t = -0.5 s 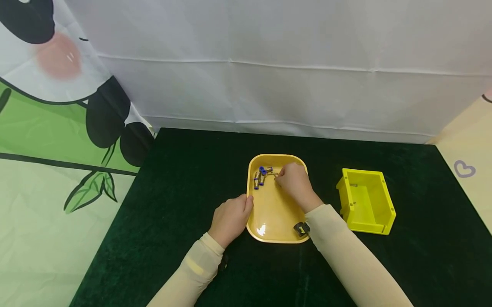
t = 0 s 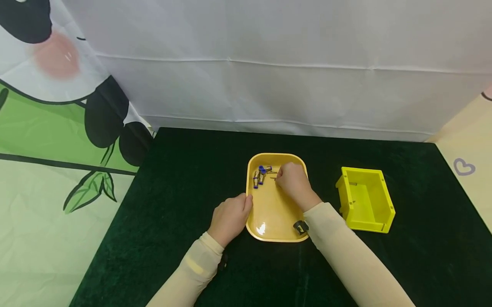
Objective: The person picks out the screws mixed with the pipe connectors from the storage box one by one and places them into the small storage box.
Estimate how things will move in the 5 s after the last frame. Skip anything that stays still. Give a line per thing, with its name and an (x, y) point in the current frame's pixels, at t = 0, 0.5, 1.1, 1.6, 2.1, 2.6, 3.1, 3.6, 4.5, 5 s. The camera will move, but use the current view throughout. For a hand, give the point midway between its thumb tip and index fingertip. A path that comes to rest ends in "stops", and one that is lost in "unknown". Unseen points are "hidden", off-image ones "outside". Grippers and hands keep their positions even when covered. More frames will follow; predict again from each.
small metal screw: (273, 173) (273, 173) (272, 173) (271, 171) (280, 164) (306, 161) (347, 172) (354, 182) hidden hidden
right hand: (273, 180) (270, 179) (264, 176) (265, 169) (276, 162) (301, 161) (343, 168) (351, 177) (333, 170) (298, 167)

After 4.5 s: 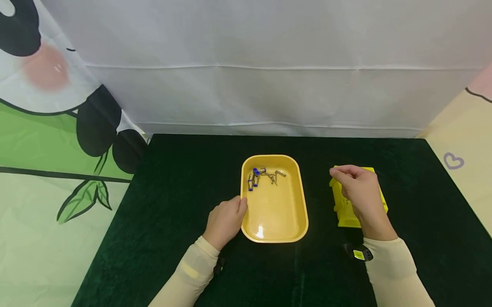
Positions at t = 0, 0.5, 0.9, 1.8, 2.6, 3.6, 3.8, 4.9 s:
small metal screw: (268, 174) (268, 174) (268, 174) (268, 174) (265, 174) (265, 172) (264, 172) (291, 165)
right hand: (325, 169) (291, 167) (274, 164) (261, 162) (259, 172) (263, 173) (261, 173) (285, 164)

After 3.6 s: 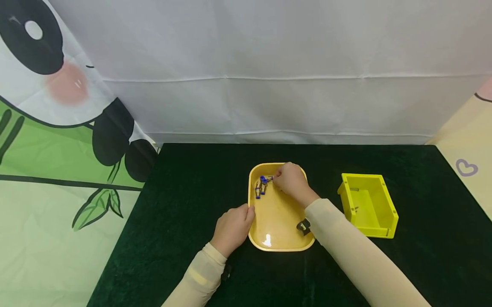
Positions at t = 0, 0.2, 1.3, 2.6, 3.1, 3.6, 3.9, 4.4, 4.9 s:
small metal screw: (272, 179) (271, 179) (298, 172) (360, 188) (363, 192) hidden hidden hidden hidden
right hand: (270, 181) (268, 180) (292, 171) (355, 184) (359, 190) (354, 190) (339, 183) (303, 176) (281, 171)

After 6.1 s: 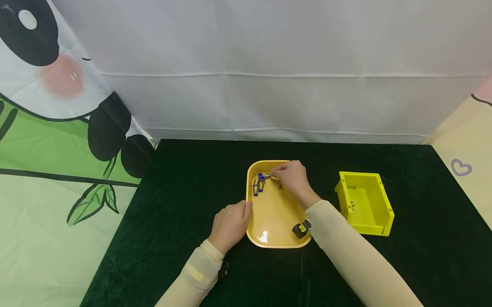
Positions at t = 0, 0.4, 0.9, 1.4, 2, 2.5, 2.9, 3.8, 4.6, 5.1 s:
small metal screw: (274, 180) hidden hidden hidden (271, 179) (270, 177) (271, 176) (298, 174) (335, 183) (356, 191)
right hand: (265, 173) (265, 176) (266, 179) (267, 180) (267, 178) (265, 174) (264, 172) (290, 168) (328, 175) (348, 182)

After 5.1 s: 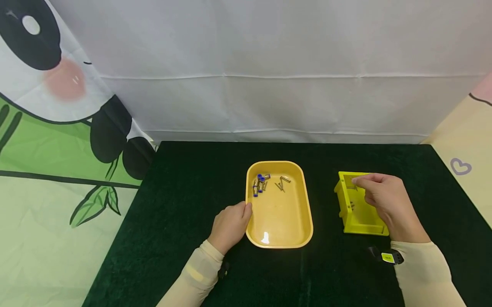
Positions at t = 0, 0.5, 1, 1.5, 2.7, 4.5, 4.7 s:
small metal screw: (356, 186) (361, 196) (359, 204) (356, 212) stops
right hand: (347, 178) (352, 188) (351, 192) (325, 182) (262, 178) (260, 187) (262, 186)

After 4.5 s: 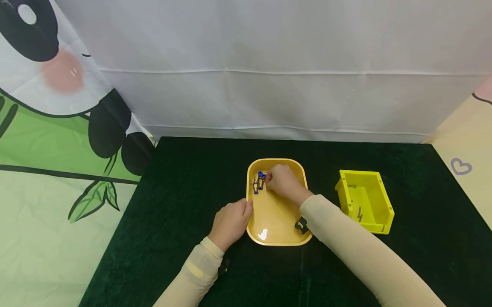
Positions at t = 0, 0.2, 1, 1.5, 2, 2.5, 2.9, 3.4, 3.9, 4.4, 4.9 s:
small metal screw: hidden hidden (269, 183) (267, 180) (270, 176) (288, 175) (308, 175) (341, 176) (353, 182) (357, 188) hidden
right hand: (261, 184) (263, 184) (263, 181) (261, 180) (265, 174) (282, 171) (301, 171) (334, 171) (347, 177) (351, 184) (348, 185)

